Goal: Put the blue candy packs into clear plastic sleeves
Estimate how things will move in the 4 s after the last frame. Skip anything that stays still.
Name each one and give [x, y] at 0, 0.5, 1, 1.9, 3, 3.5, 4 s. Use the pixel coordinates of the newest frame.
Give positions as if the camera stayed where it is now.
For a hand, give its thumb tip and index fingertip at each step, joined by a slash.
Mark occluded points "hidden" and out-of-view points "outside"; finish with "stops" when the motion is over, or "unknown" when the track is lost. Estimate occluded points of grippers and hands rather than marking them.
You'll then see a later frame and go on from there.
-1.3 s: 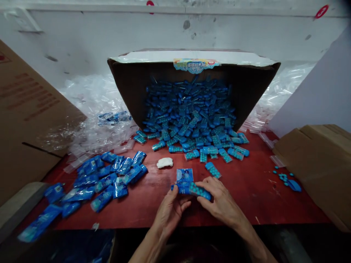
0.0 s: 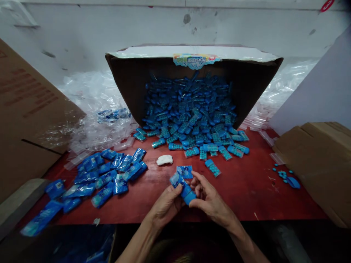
blue printed plastic sleeve: [180, 184] [186, 187] [188, 187] hidden hidden hidden hidden
blue printed plastic sleeve: [185, 172] [185, 172] [185, 172] [183, 169] [183, 176] [179, 184] [183, 175]
blue printed plastic sleeve: hidden hidden hidden hidden hidden [188, 171] [198, 172]
left hand: [184, 185]/[190, 182] [188, 192]/[195, 187] [189, 192]/[198, 191] [157, 178]/[159, 175] [186, 179]/[186, 182] [180, 183]/[180, 187] [183, 175]/[183, 178]
right hand: [191, 204]/[190, 175] [193, 208]/[189, 174] [193, 208]/[188, 175] [190, 171]/[189, 172] [188, 177]/[187, 181] [194, 170]/[193, 176] [202, 168]/[199, 164]

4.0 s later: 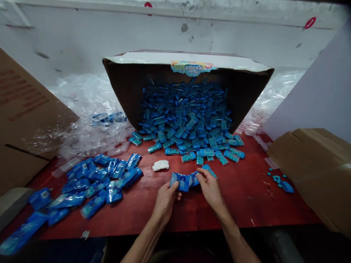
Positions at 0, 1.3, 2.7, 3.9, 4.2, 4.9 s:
blue candy pack: [210, 172] [210, 172] [192, 194] [185, 202] stops
blue printed plastic sleeve: [180, 182] [186, 188] [182, 188] [183, 194] [183, 196] [182, 199]
blue printed plastic sleeve: [194, 179] [187, 180] stops
left hand: [180, 182]/[179, 185] [184, 186]/[186, 191] [180, 185]/[183, 187] [185, 196]/[191, 195] [183, 195]/[191, 196] [183, 198]/[191, 195]
right hand: [198, 174]/[196, 170] [193, 180]/[192, 182] [191, 203]/[195, 192] [187, 222]/[190, 177] [188, 214]/[189, 178] [188, 221]/[188, 181]

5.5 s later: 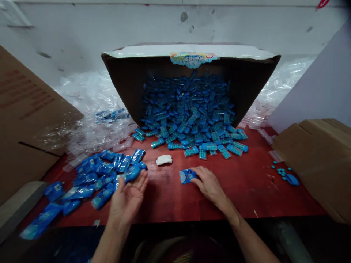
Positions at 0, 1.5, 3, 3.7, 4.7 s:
blue printed plastic sleeve: [188, 176] [182, 176] [172, 177] stops
blue candy pack: [191, 152] [191, 152] [189, 177] [187, 181] [194, 182]
left hand: [123, 178]/[136, 171] [185, 178]/[185, 185] [171, 173]/[174, 180] [170, 175]/[173, 178] [171, 176]/[174, 178]
right hand: [193, 180]/[189, 170] [188, 177]/[190, 184] [191, 184]/[188, 176] [191, 188]/[187, 180] [198, 188]/[196, 180]

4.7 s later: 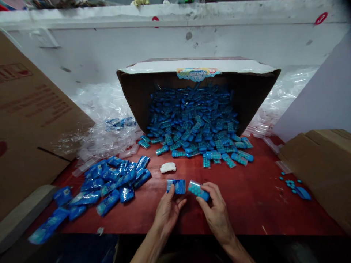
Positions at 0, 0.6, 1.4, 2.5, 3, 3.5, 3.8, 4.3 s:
blue printed plastic sleeve: [176, 186] [180, 188] [187, 194] hidden hidden hidden hidden hidden
blue candy pack: [199, 191] [195, 193] [191, 200] hidden hidden hidden hidden hidden
pile of sleeved blue candy packs: [108, 183] [108, 183] [108, 183] [93, 187] [92, 204] [69, 228] [88, 200] outside
left hand: [175, 185]/[178, 187] [180, 187]/[182, 188] [188, 200]/[194, 194] [112, 181]/[115, 191] [95, 194]/[95, 185] outside [74, 202]/[75, 196] outside
right hand: [202, 198]/[201, 190] [200, 200]/[198, 191] [197, 214]/[192, 177] [128, 180]/[125, 169] [116, 195]/[119, 180] [60, 239]/[57, 224] [98, 185]/[100, 174] outside

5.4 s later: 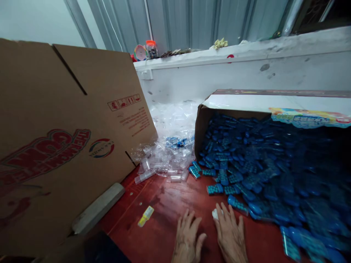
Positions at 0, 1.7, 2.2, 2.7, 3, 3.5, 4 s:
stack of blue printed sleeves: hidden [172, 137] [187, 161] [207, 195] [223, 222] stops
bunch of loose blue candy packs: [195, 170] [195, 170] [193, 164] [206, 171] [240, 185] [199, 164] [226, 184]
left hand: [199, 235]/[199, 220] [176, 140]/[170, 139] [199, 174]/[196, 165] [224, 200]/[228, 189] [222, 230]/[220, 208] [220, 233]/[219, 205] [223, 230]/[221, 207]

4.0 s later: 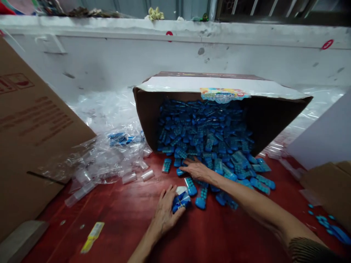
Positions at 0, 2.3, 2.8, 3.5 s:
stack of blue printed sleeves: [181, 201] [236, 228] [222, 245] [211, 242]
right hand: [188, 172]/[179, 170] [245, 232]/[245, 222] [230, 242]/[229, 231] [217, 238]/[211, 217]

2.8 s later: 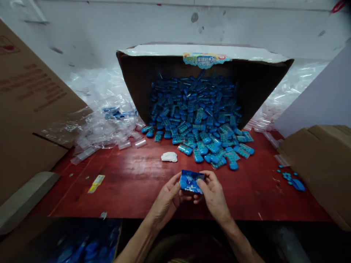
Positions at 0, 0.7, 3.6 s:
stack of blue printed sleeves: [192, 182] [186, 183] [193, 168]
left hand: [183, 183]/[186, 174] [186, 181]/[188, 176] [184, 161]/[185, 162]
right hand: [198, 179]/[200, 175] [191, 181]/[188, 168] [198, 165]/[201, 167]

